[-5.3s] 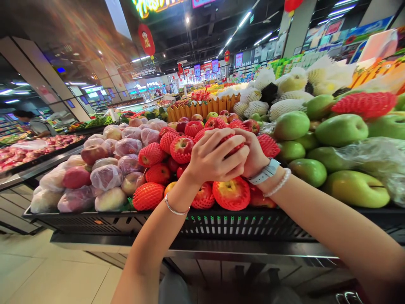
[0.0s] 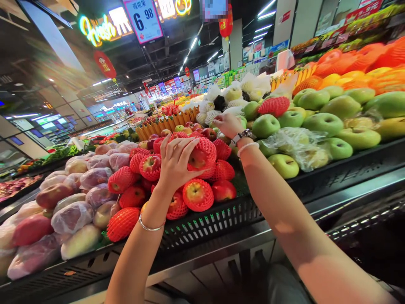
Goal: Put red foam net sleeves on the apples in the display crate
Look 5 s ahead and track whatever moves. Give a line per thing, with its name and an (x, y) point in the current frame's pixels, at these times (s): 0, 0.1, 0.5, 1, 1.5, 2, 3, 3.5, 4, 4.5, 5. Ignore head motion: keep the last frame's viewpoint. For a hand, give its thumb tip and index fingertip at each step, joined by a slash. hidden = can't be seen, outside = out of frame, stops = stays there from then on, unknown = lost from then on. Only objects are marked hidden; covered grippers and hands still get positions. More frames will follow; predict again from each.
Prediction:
apple in red foam net: (201, 157) (200, 156) (202, 158) (228, 149) (245, 170) (245, 175) (250, 178) stops
red foam net sleeve: (273, 106) (273, 106) (273, 106) (273, 106) (273, 106) (273, 106) (273, 103) (242, 89) (133, 138) (143, 143) (151, 142)
left hand: (206, 167)/(200, 140) (205, 167)/(198, 139) (207, 169)/(200, 140) (231, 169)/(229, 132) (249, 180)/(243, 159) (248, 191)/(246, 166) (136, 142)/(141, 142) (116, 139)/(123, 141) (95, 142)/(129, 129) (134, 138)/(137, 141) (132, 139)/(144, 131)
right hand: (214, 123)/(214, 127) (217, 116)/(215, 122) (238, 114)/(232, 117) (238, 116)/(232, 118) (237, 114)/(231, 118) (243, 115)/(238, 114) (264, 113)/(267, 113) (267, 96)/(252, 82) (152, 131)/(133, 134) (158, 142)/(156, 141) (155, 141)/(151, 138)

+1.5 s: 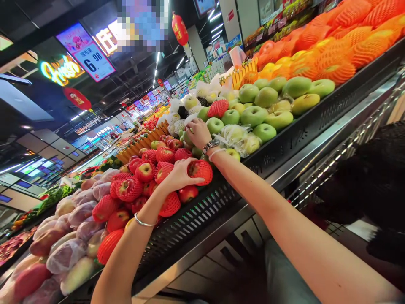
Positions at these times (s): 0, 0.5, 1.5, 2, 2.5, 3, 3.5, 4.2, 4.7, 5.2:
red foam net sleeve: (218, 109) (218, 109) (217, 108) (184, 107) (101, 174) (113, 174) (120, 171) (128, 143) (132, 141) (131, 144)
apple in red foam net: (128, 188) (128, 188) (128, 188) (128, 188) (128, 188) (128, 188) (128, 188) (132, 190) (116, 185) (100, 163)
left hand: (204, 180)/(199, 162) (206, 188)/(204, 167) (108, 174)/(114, 172) (87, 178)/(95, 177) (67, 187)/(98, 166) (103, 173)/(107, 174) (100, 175)/(113, 163) (141, 198)/(131, 177) (123, 188)/(112, 173) (111, 167)/(90, 161)
right hand: (186, 127)/(185, 130) (191, 126)/(190, 125) (211, 119)/(215, 116) (199, 110)/(185, 102) (113, 165)/(97, 172) (125, 170)/(123, 170) (122, 170)/(119, 168) (128, 147)/(119, 142) (136, 143)/(129, 138) (132, 147)/(129, 140)

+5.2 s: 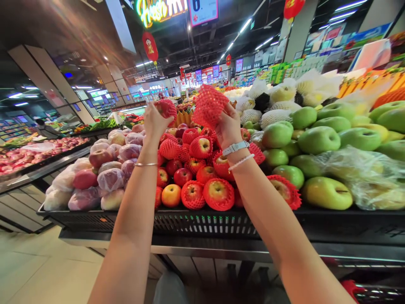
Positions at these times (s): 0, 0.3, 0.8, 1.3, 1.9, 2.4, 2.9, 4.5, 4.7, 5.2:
red foam net sleeve: (209, 106) (208, 109) (204, 109) (203, 112) (200, 117) (200, 117) (199, 116) (186, 130) (189, 133) (175, 128)
apple in red foam net: (165, 111) (175, 122) hidden hidden hidden hidden hidden hidden hidden hidden
yellow-red apple: hidden hidden hidden hidden hidden (176, 158) (169, 132) (184, 132) (187, 134) (169, 127)
left hand: (171, 121)/(157, 105) (180, 126)/(167, 115) (186, 130)/(180, 125) (170, 159)/(176, 156) (174, 167)/(179, 161) (180, 162)/(178, 157) (161, 126)/(168, 125) (170, 125)/(189, 124) (175, 124)/(193, 126) (150, 126)/(175, 124)
right hand: (212, 110)/(212, 100) (211, 115)/(211, 102) (208, 115)/(208, 105) (206, 109)/(202, 103) (203, 117)/(202, 113) (202, 112)/(200, 108) (201, 110)/(198, 107) (191, 138)/(188, 132) (193, 141)/(189, 133) (187, 125)/(188, 116)

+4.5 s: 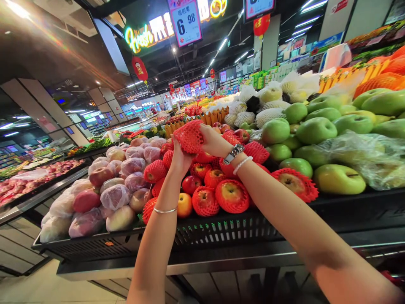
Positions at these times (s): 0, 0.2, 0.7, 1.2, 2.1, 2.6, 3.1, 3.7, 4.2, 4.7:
red foam net sleeve: (189, 136) (192, 138) (178, 136) (189, 136) (186, 133) (184, 139) (185, 139) (187, 138) (185, 140) (195, 143)
yellow-red apple: (187, 139) (191, 140) (172, 135) (188, 135) (186, 134) (183, 140) (185, 140) (187, 139) (185, 138) (195, 143)
left hand: (172, 133)/(191, 130) (178, 131)/(196, 132) (153, 136)/(177, 132) (175, 136)/(194, 133) (195, 133)/(176, 120) (175, 133)/(179, 132) (181, 131)/(184, 133) (187, 131)/(190, 129) (204, 147)/(162, 128) (209, 145)/(179, 124)
right hand: (194, 143)/(192, 138) (197, 146)/(192, 139) (191, 131)/(189, 123) (184, 147)/(184, 126) (186, 144)/(187, 118) (186, 152)/(179, 121) (185, 152)/(176, 113) (189, 142)/(179, 112) (215, 112)/(198, 89) (190, 126)/(180, 129)

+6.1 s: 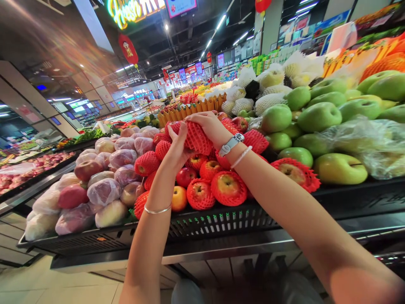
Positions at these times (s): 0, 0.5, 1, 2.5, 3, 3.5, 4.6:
red foam net sleeve: (192, 136) (198, 129) (195, 137) (194, 138) (197, 138) (193, 141) (194, 141)
yellow-red apple: (190, 136) (195, 128) (194, 137) (193, 138) (196, 138) (192, 141) (193, 141)
left hand: (181, 117)/(173, 117) (218, 144)/(188, 106) (197, 131)/(198, 122) (191, 136)/(200, 121) (192, 138)/(202, 121) (188, 141)/(200, 129) (191, 146)/(200, 128)
right hand: (185, 116)/(190, 125) (200, 106)/(193, 121) unknown

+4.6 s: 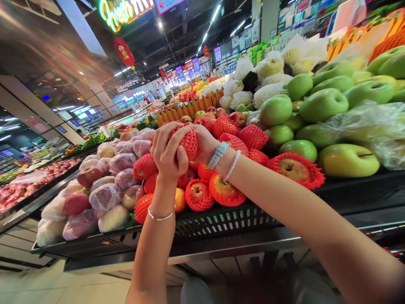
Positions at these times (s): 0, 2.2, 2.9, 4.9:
left hand: (182, 148)/(191, 129) (189, 133)/(188, 117) (190, 141)/(190, 128) (184, 139)/(193, 131)

